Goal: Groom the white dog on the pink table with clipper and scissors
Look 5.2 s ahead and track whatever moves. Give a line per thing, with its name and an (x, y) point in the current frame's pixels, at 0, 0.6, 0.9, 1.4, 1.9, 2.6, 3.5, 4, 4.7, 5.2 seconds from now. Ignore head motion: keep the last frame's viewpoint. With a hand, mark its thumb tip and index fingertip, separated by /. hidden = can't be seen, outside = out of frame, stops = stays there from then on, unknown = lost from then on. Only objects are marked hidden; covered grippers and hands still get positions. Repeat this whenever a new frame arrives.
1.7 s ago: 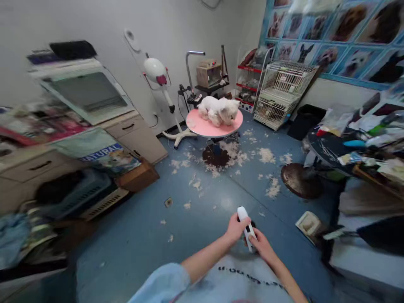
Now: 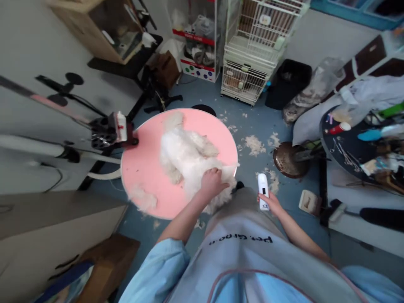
white and black electric clipper: (263, 192) (247, 171) (240, 164) (226, 179) (222, 186) (215, 198) (228, 207) (224, 207) (222, 208) (224, 198)
left hand: (229, 185)/(222, 179) (225, 190)/(223, 186) (218, 184)/(220, 183) (219, 189)/(211, 187) (204, 199)/(208, 200) (201, 203)/(201, 204) (208, 199)/(209, 199) (208, 201)/(208, 193) stops
right hand: (257, 195)/(259, 195) (243, 175)/(243, 174) (236, 166)/(234, 169) (222, 182)/(223, 185) unknown

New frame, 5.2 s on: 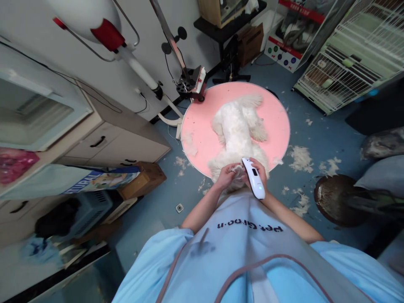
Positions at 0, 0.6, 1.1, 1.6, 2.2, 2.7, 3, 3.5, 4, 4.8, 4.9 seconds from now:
white and black electric clipper: (254, 178) (252, 184) (256, 174) (244, 192) (242, 189) (243, 187) (249, 188) (246, 187) (264, 173) (260, 176) (262, 177)
left hand: (240, 172)/(241, 167) (238, 173)/(242, 167) (235, 172)/(235, 163) (233, 171)/(234, 168) (234, 172)/(236, 169) (233, 171)/(236, 169) (234, 170)/(235, 167) (234, 172)/(237, 169) (233, 173)/(232, 166) (240, 175)/(240, 172) (237, 173)/(239, 171)
right hand: (242, 178)/(250, 167) (239, 184)/(245, 173) (244, 175)/(251, 163) (236, 190)/(237, 180) (235, 187)/(235, 178) (237, 186)/(236, 177) (239, 187)/(241, 177) (237, 187)/(237, 177) (258, 171)/(254, 173) stops

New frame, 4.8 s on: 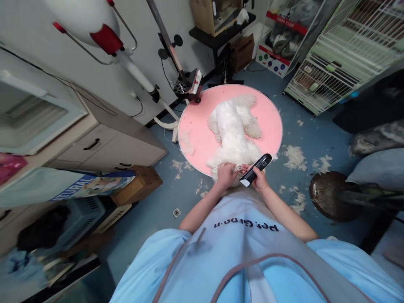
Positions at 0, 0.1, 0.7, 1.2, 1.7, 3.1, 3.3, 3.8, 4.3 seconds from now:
white and black electric clipper: (256, 169) (258, 170) (285, 170) (300, 158) (308, 155) (281, 152) (286, 148) (289, 147) (285, 140)
white fluffy dog: (233, 137) (233, 137) (235, 137) (236, 137) (233, 139) (238, 133) (240, 132) (238, 128) (238, 128)
left hand: (238, 171)/(238, 168) (235, 169)/(236, 168) (239, 160)/(239, 162) (236, 165)/(236, 163) (256, 172)/(256, 164) (265, 157)/(263, 156) (263, 148)/(260, 153) (258, 133)/(259, 136) (261, 134)/(261, 138)
right hand: (252, 167)/(247, 169) (255, 166)/(249, 169) (281, 169)/(274, 163) (303, 158)/(290, 155) (312, 152)/(301, 151) (282, 144)/(274, 151) (292, 142)/(280, 148) (279, 150)/(281, 140) (273, 143)/(277, 133)

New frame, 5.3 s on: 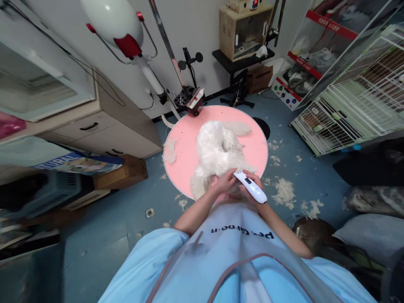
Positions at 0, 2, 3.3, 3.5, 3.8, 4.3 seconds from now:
white and black electric clipper: (251, 186) (252, 198) (257, 197) (257, 193) (256, 192) (270, 190)
right hand: (240, 186)/(245, 177) (242, 196)/(250, 187) (245, 192)/(254, 185) (244, 191)/(254, 185) (244, 189)/(253, 184) (269, 185)/(262, 186)

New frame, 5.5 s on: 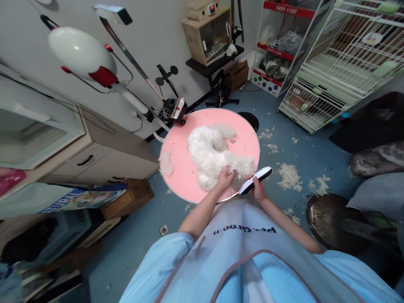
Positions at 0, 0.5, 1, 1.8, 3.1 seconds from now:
white and black electric clipper: (256, 180) (257, 183) (255, 178) (256, 176) (257, 170)
left hand: (234, 172)/(232, 175) (241, 170)/(236, 175) (240, 173)/(241, 174) (240, 171)/(242, 164) (227, 153)/(226, 152)
right hand: (253, 177)/(250, 179) (246, 182)/(253, 175) (244, 179)/(251, 171) (246, 177)/(251, 169) (255, 170)/(251, 167)

